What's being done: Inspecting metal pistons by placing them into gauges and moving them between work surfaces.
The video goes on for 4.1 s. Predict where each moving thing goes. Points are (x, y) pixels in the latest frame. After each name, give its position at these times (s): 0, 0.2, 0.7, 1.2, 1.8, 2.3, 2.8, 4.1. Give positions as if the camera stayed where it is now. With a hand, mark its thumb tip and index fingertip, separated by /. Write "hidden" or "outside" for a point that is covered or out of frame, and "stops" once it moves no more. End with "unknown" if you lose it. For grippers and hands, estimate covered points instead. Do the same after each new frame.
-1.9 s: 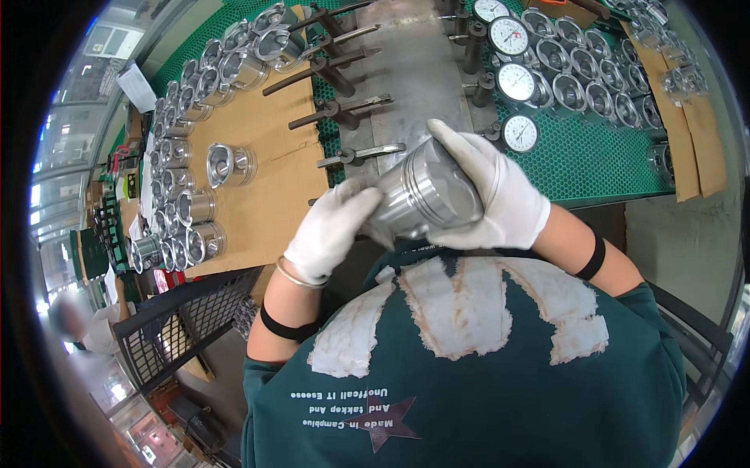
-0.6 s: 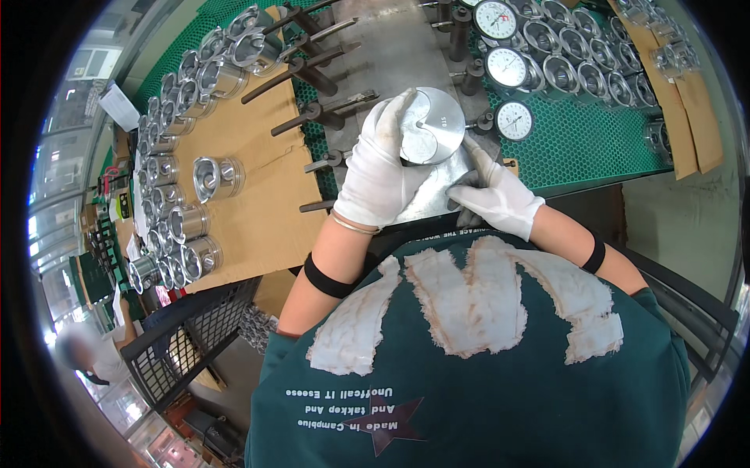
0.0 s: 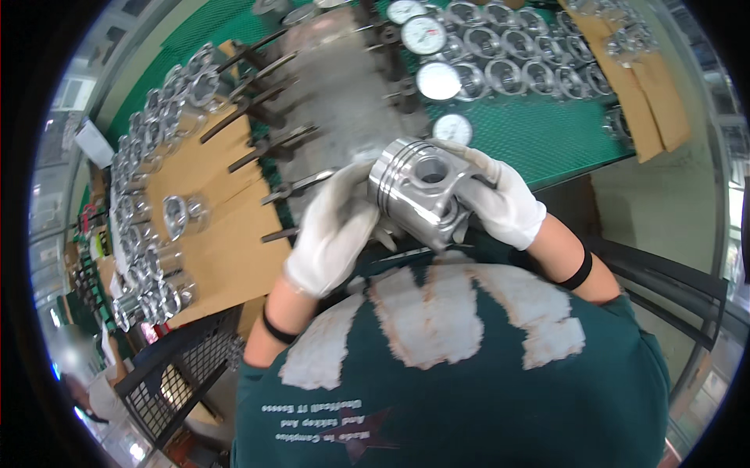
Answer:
metal piston: (422, 191) (570, 122) (579, 124) (573, 125) stops
metal piston: (184, 215) (184, 215) (186, 224) (340, 228) (371, 166) (370, 149) (366, 145) (565, 122)
metal piston: (176, 292) (176, 292) (176, 292) (176, 292) (176, 292) (176, 292) (176, 292) (216, 271)
metal piston: (164, 260) (164, 260) (164, 260) (164, 260) (164, 260) (164, 260) (164, 260) (198, 231)
left hand: (369, 211)/(373, 169) (211, 190)/(182, 167) (197, 232)/(181, 223) (296, 251)/(296, 221) (384, 195)/(347, 133) (385, 181)/(347, 117) (378, 177)/(343, 117) (212, 247)/(201, 240)
right hand: (451, 187)/(431, 145) (578, 143)/(570, 131) (584, 127)/(582, 130) (382, 259)/(352, 139) (408, 214)/(405, 149) (404, 212)/(411, 161) (400, 211)/(409, 157) (585, 115)/(585, 108)

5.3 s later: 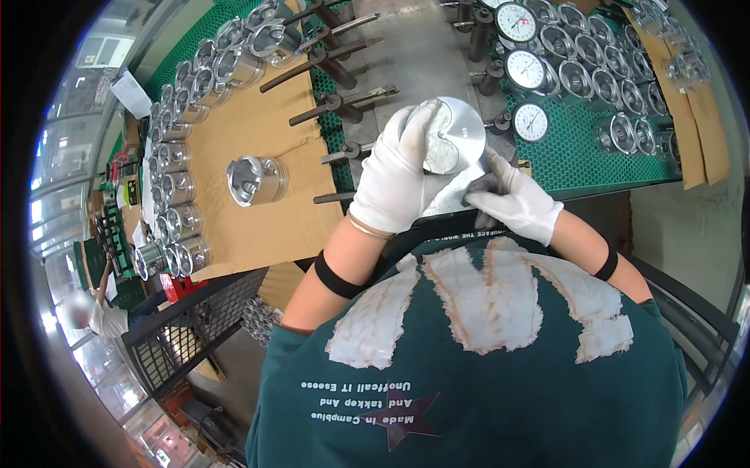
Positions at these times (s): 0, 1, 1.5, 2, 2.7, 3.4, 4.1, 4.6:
metal piston: (450, 136) (449, 126) (588, 129) (585, 121) stops
metal piston: (257, 180) (257, 180) (257, 180) (257, 200) (445, 153) (447, 137) (449, 122) (615, 194)
left hand: (454, 171)/(434, 104) (450, 159)/(433, 103) (267, 188)/(248, 174) (224, 197)/(230, 193) (442, 182)/(431, 113) unknown
right hand: (470, 199)/(474, 152) (470, 190)/(483, 136) (596, 137)/(588, 141) (584, 127)/(590, 105) (459, 187)/(457, 110) (466, 192)/(475, 145) (464, 190)/(475, 141) (618, 211)/(614, 171)

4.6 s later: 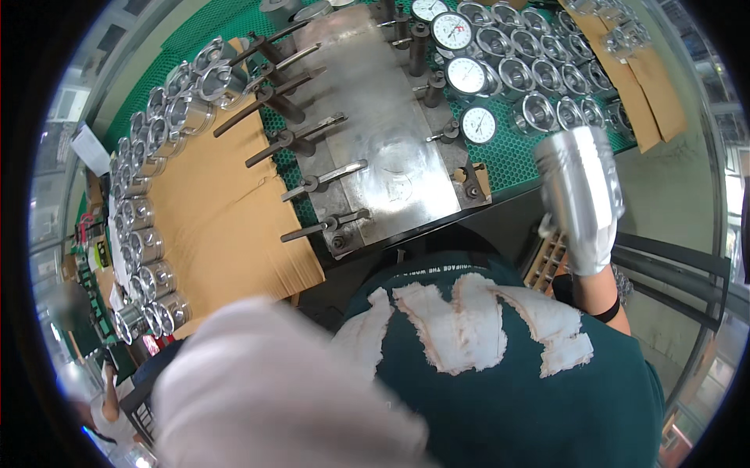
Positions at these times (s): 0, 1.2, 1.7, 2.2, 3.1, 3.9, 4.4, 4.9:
metal piston: (579, 178) (493, 122) (539, 163) hidden hidden hidden hidden hidden
bunch of four metal pistons: hidden (498, 97) (532, 134) (604, 312) (493, 405) (548, 367) (554, 370) (554, 370)
bunch of four metal pistons: hidden (469, 33) (469, 33) (420, 14) (448, 58) (548, 338) (529, 366) (533, 360)
left hand: outside/(306, 446) (410, 363)/(411, 348) (492, 229)/(482, 210) (449, 35)/(449, 29) (498, 62)/(490, 58) (547, 353)/(556, 338) (527, 369)/(527, 368) (527, 364)/(530, 363)
right hand: (584, 193)/(574, 157) (494, 115)/(483, 86) (539, 160)/(517, 124) (594, 324)/(601, 309) (497, 404)/(495, 406) (546, 366)/(548, 367) (542, 386)/(547, 391) (485, 394)/(485, 397)

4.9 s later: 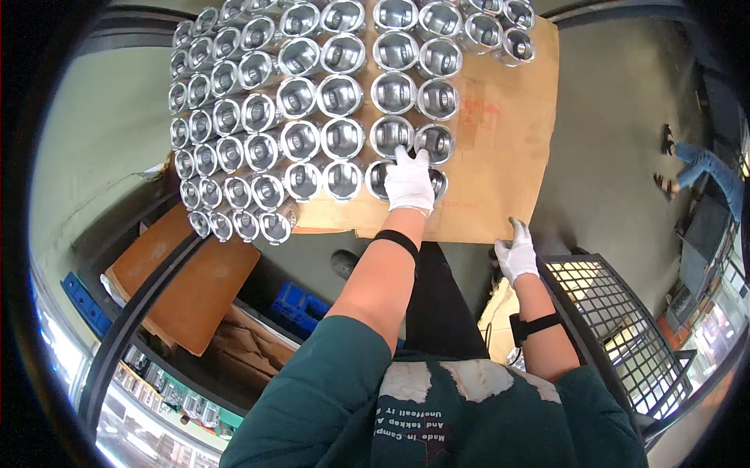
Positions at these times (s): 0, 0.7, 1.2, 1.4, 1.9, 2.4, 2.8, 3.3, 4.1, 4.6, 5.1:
bunch of four metal pistons: (197, 410) (197, 410) (198, 392) (201, 393) (205, 398) (203, 407) (382, 386) (551, 217) (508, 93) stops
bunch of metal pistons: (199, 410) (199, 410) (199, 410) (199, 410) (199, 410) (205, 400) (198, 404) (224, 414) (382, 287) (400, 285) (357, 255)
pair of metal pistons: hidden hidden hidden hidden hidden hidden hidden hidden (408, 291) (424, 266) (442, 242)
left hand: (421, 172)/(421, 151) (262, 366)/(255, 352) (262, 427)/(257, 420) (262, 429)/(259, 422) (210, 434)/(210, 430) (195, 392)/(194, 388) (202, 390)/(193, 380) (231, 427)/(212, 410) (396, 314)/(393, 286) (418, 308)/(423, 299) (370, 264)/(373, 240)
right hand: (498, 240)/(511, 217) (207, 358)/(193, 342) (206, 402)/(206, 397) (207, 401)/(207, 398) (211, 407)/(210, 402) (213, 425)/(206, 412) (375, 412)/(379, 377) (542, 233)/(555, 195) (497, 111)/(503, 92) (432, 278)/(418, 262) (437, 248)/(453, 229)

